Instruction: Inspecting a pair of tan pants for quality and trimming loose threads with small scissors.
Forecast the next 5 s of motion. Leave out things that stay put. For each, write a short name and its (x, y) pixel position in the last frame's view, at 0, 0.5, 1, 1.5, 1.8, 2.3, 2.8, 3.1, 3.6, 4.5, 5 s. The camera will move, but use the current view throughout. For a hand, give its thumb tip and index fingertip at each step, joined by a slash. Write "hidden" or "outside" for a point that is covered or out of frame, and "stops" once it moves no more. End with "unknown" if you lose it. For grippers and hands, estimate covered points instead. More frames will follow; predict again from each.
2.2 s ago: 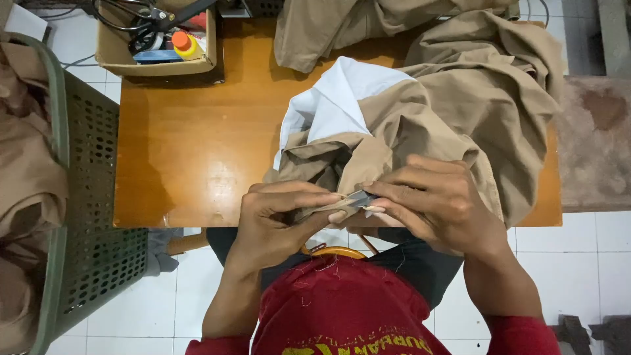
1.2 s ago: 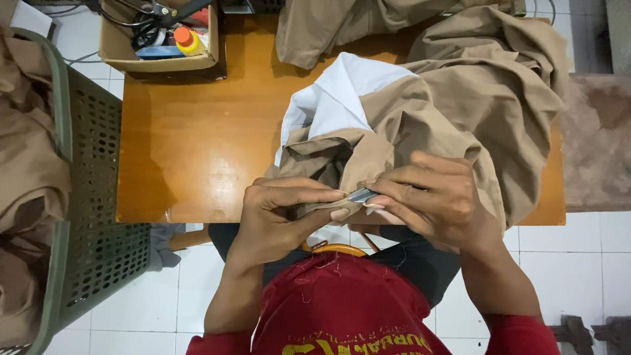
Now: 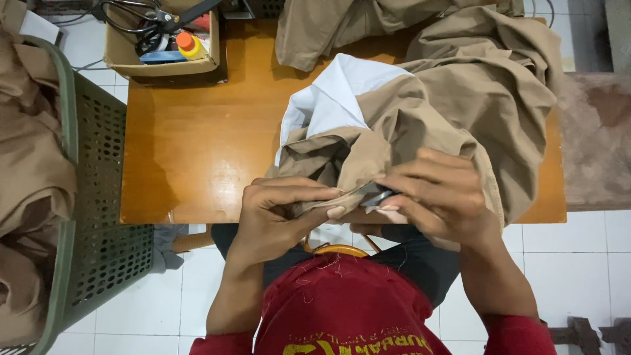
tan pants with white pocket linings: (424, 124) (426, 127) (428, 130) (425, 127) (424, 129) (421, 130) (423, 131) (423, 132) (417, 137) (429, 149) (415, 139)
small black thread snips: (381, 195) (402, 167) (413, 164) (429, 179) (414, 186) (402, 191) (401, 169) (380, 165) (412, 167) (390, 102) (519, 160)
left hand: (335, 209)/(336, 193) (323, 201)/(322, 182) (299, 185)/(303, 180) (329, 202)/(327, 196) (339, 202)/(339, 188) (334, 196)/(342, 194) (332, 211)/(334, 202) (335, 222)/(338, 221) (296, 160)/(293, 156) (307, 203)/(325, 183) (271, 135)/(261, 114)
right hand: (381, 194)/(376, 185) (369, 178)/(357, 167) (377, 170)/(377, 172) (397, 173)/(390, 185) (381, 181)/(380, 190) (369, 184)/(367, 190) (367, 169)/(351, 150) (352, 177)/(327, 158) (366, 176)/(387, 170) (355, 127)/(357, 85) (504, 107)/(515, 102)

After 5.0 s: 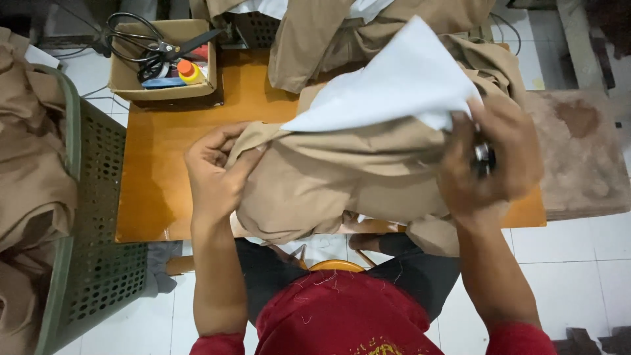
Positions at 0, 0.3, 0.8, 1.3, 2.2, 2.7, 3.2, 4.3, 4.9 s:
small black thread snips: (482, 156) (394, 269) (357, 169) (428, 265) (351, 167) (416, 170) (424, 168) (410, 179) (390, 196)
left hand: (265, 146)/(256, 127) (257, 138)/(260, 124) (271, 178)/(280, 158) (246, 159)/(253, 146) (277, 205)/(281, 165) (283, 202)/(283, 174) (285, 192)/(287, 176) (310, 193)/(319, 191) (332, 211)/(341, 207)
right hand: (466, 111)/(474, 106) (398, 243)/(383, 228) (334, 189)/(331, 151) (409, 292)/(403, 285) (318, 187)/(312, 165) (367, 176)/(364, 162) (378, 173)/(378, 162) (364, 176)/(375, 186) (347, 196)/(352, 205)

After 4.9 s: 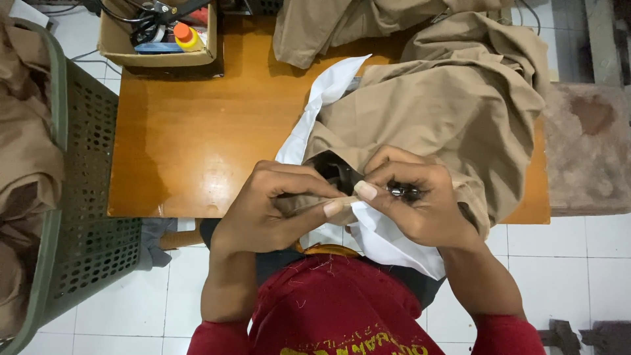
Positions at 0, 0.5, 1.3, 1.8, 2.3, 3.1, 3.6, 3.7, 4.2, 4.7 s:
small black thread snips: (402, 191) (420, 245) (412, 231) (401, 229) (403, 254) (381, 260) (381, 258) (379, 256) (387, 249) (374, 246)
left hand: (339, 205)/(349, 201) (330, 210)/(339, 211) (340, 216)/(346, 211) (341, 219)/(347, 210) (336, 213)/(342, 206) (340, 211)/(341, 204) (342, 210)/(343, 201) (339, 211)/(341, 199) (329, 201)/(334, 193) (335, 198)/(337, 192)
right hand: (355, 189)/(360, 199) (371, 211)/(360, 219) (368, 220)/(357, 210) (365, 212)/(357, 210) (392, 223)/(364, 200) (372, 211)/(359, 201) (380, 218)/(353, 200) (382, 211)/(354, 198) (378, 208)/(365, 193) (368, 204)/(355, 188)

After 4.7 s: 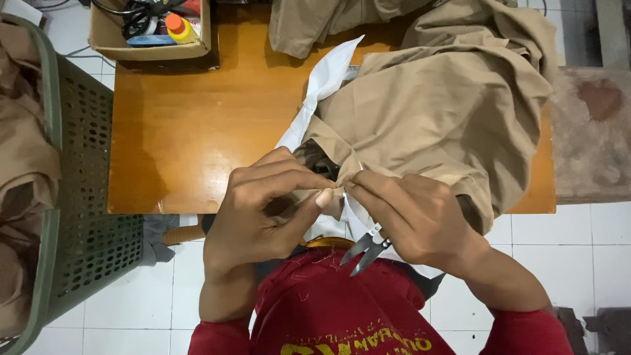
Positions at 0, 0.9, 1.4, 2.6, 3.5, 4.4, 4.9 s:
small black thread snips: (375, 243) (382, 223) (374, 191) (374, 202) (373, 205) (372, 205) (380, 207)
right hand: (368, 200)/(354, 183) (361, 190)/(365, 169) (373, 199)/(368, 174) (367, 208)/(370, 184) (364, 210)/(371, 186) (364, 208)/(372, 188) (366, 213)/(371, 191)

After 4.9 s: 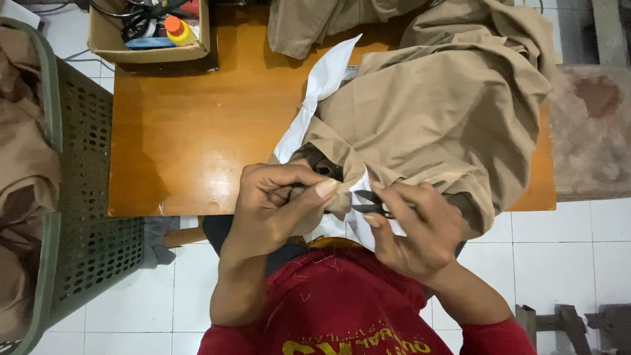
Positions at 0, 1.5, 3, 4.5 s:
small black thread snips: (381, 205) (384, 184) (368, 194) (371, 192)
left hand: (330, 187)/(338, 191) (332, 197)/(334, 195) (333, 198)/(336, 191) (339, 198)/(339, 189)
right hand: (367, 211)/(371, 189) (355, 172)/(355, 176) (363, 192)/(357, 186) (369, 189)/(362, 185)

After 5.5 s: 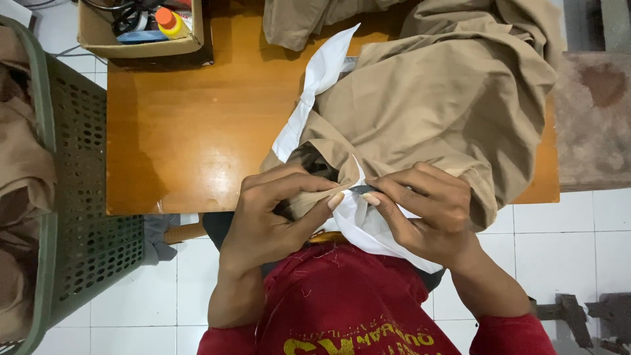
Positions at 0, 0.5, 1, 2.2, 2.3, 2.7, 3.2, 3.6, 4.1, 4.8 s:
tan pants with white pocket linings: (416, 112) (418, 112) (412, 114) (411, 121) (412, 123) (412, 114) (401, 126) stops
small black thread snips: (373, 190) (379, 199) (364, 306) (402, 78) (392, 93) (384, 97) (399, 109) (407, 151) (391, 203) (394, 213)
left hand: (338, 197)/(341, 188) (336, 201)/(341, 195) (298, 172)/(295, 165) (336, 244)/(298, 215) (384, 256)/(310, 176) (358, 161)/(340, 151) (269, 154)/(247, 133) (252, 213)/(260, 140) (308, 177)/(282, 178) (311, 182)/(280, 156)
right hand: (368, 185)/(363, 183) (349, 193)/(347, 189) (360, 307)/(334, 297) (355, 70)/(370, 74) (347, 77)/(358, 83) (342, 80)/(350, 77) (347, 108)/(358, 93) (346, 137)/(362, 126) (347, 176)/(347, 172) (363, 174)/(355, 176)

